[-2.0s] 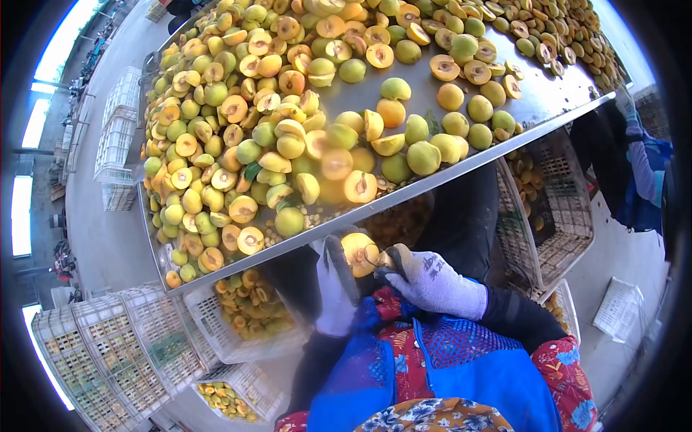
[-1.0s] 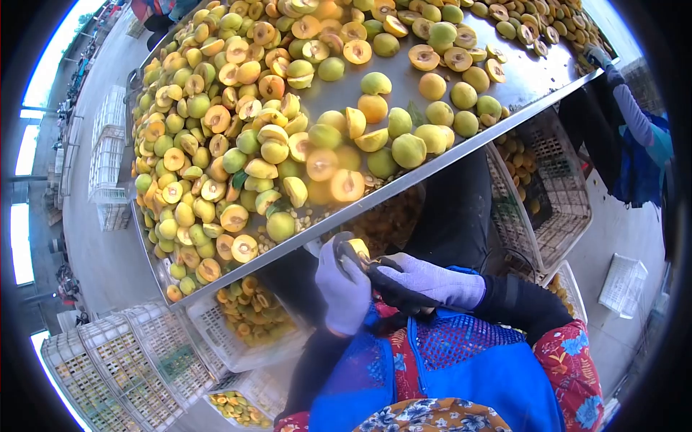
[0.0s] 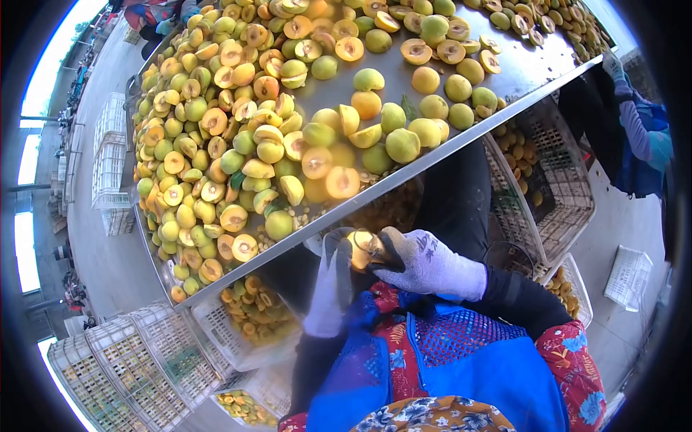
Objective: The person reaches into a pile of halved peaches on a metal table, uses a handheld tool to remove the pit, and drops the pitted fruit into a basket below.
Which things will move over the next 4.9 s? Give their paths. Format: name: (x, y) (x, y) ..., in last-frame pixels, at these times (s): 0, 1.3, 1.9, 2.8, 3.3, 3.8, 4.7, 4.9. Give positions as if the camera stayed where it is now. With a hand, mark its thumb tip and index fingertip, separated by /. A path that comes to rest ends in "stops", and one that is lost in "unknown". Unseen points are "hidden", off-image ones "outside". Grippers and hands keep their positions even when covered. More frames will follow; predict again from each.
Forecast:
wooden-handled pitting tool: (378, 248) (377, 261) (377, 258) (411, 279) (405, 285) (390, 271) (363, 259) (359, 261)
yellow peach half: (362, 248) (355, 246) (354, 244) (377, 245) (381, 256) hidden hidden hidden
green-skinned peach half: (279, 224) (279, 224) (279, 224) (279, 224) (279, 224) (279, 224) (336, 249) (333, 249)
left hand: (343, 242)/(354, 234) (342, 251)/(346, 229) (341, 253)/(342, 229) (372, 247)/(370, 231) (359, 262)/(379, 239) (251, 259)/(227, 259) (305, 246)/(329, 225) (312, 255)/(323, 231)
right hand: (376, 274)/(389, 247) (373, 275)/(376, 268) (371, 275)/(379, 266) (391, 254)/(397, 282) (389, 262)/(399, 291) (375, 250)/(372, 274) (363, 279)/(371, 253) (358, 278)/(363, 260)

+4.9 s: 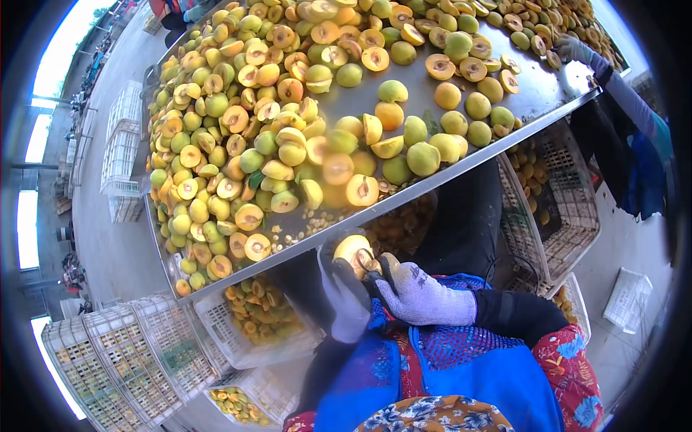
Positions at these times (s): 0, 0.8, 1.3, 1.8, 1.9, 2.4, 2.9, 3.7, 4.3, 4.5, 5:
wooden-handled pitting tool: (376, 268) (408, 283) (408, 273) (387, 256) (383, 243) (385, 256) (381, 267) (388, 274) (412, 290) (410, 294) (414, 266)
green-skinned peach half: (354, 255) (377, 254) hidden hidden hidden hidden hidden hidden hidden hidden hidden
yellow peach half: (257, 247) (257, 247) (257, 247) (311, 243) (336, 250) (354, 244) (362, 257) (369, 261) (378, 264) (383, 266) (274, 277)
left hand: (334, 260)/(343, 236) (354, 252)/(375, 235) (255, 278)/(235, 279) (302, 235)/(299, 225) (329, 245)/(327, 231) (354, 247)/(347, 233) (343, 251)/(354, 239) (354, 261)/(355, 245) (368, 266)/(372, 249) (372, 266)/(378, 248) (274, 276)/(263, 268)
right hand: (374, 285)/(380, 268) (396, 260)/(400, 288) (393, 257)/(389, 272) (381, 269)/(380, 257) (372, 261)/(377, 246) (376, 272)/(384, 253) (381, 284)/(389, 262) (380, 296)/(385, 279) (398, 270)/(402, 297) (401, 270)/(405, 298) (403, 249)/(397, 275)

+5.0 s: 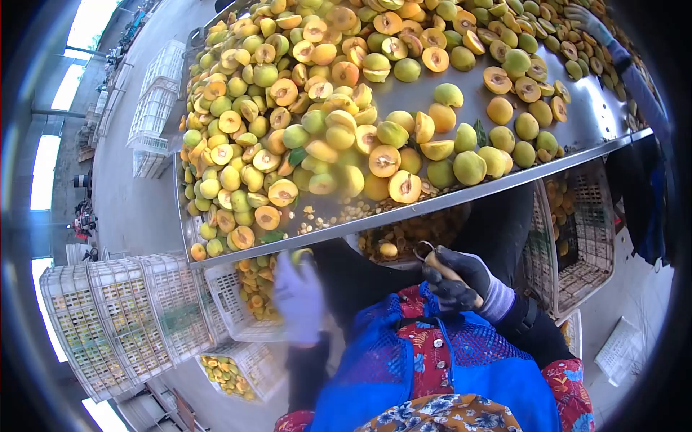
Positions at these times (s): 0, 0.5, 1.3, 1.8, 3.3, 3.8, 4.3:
wooden-handled pitting tool: (447, 272) (426, 260) (424, 253) (419, 264) (445, 287) (449, 279) (452, 283)
yellow peach half: (282, 192) (300, 202) (397, 238) (402, 250) (421, 254) (419, 247) (426, 247)
left hand: (302, 258)/(291, 248) (297, 205)/(281, 195) (394, 241)/(391, 225) (391, 250)/(390, 234) (419, 258)/(414, 238) (413, 252)/(410, 230) (423, 251)/(418, 232)
right hand: (439, 254)/(429, 278) (416, 267)/(414, 271) (414, 268)/(421, 253) (415, 280)/(424, 265) (440, 262)/(437, 288) (441, 258)/(436, 281) (442, 255)/(437, 282)

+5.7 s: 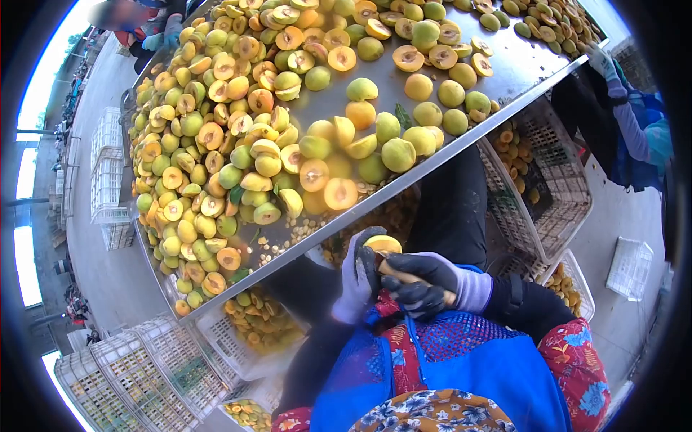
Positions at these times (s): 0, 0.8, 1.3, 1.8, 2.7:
wooden-handled pitting tool: (409, 279) (406, 257) (369, 259) (347, 263) (369, 253)
yellow peach half: (383, 247) (248, 310) hidden hidden hidden
pale yellow-green peach half: (267, 213) (267, 213) (275, 222) (328, 257) (346, 246)
left hand: (366, 250)/(378, 232) (255, 303)/(235, 300) (275, 226)/(256, 213) (298, 249)/(321, 240) (320, 237)/(344, 229)
right hand: (395, 255)/(396, 282) (392, 234)/(389, 255) (374, 268)/(372, 260) (353, 283)/(359, 262) (370, 271)/(375, 253)

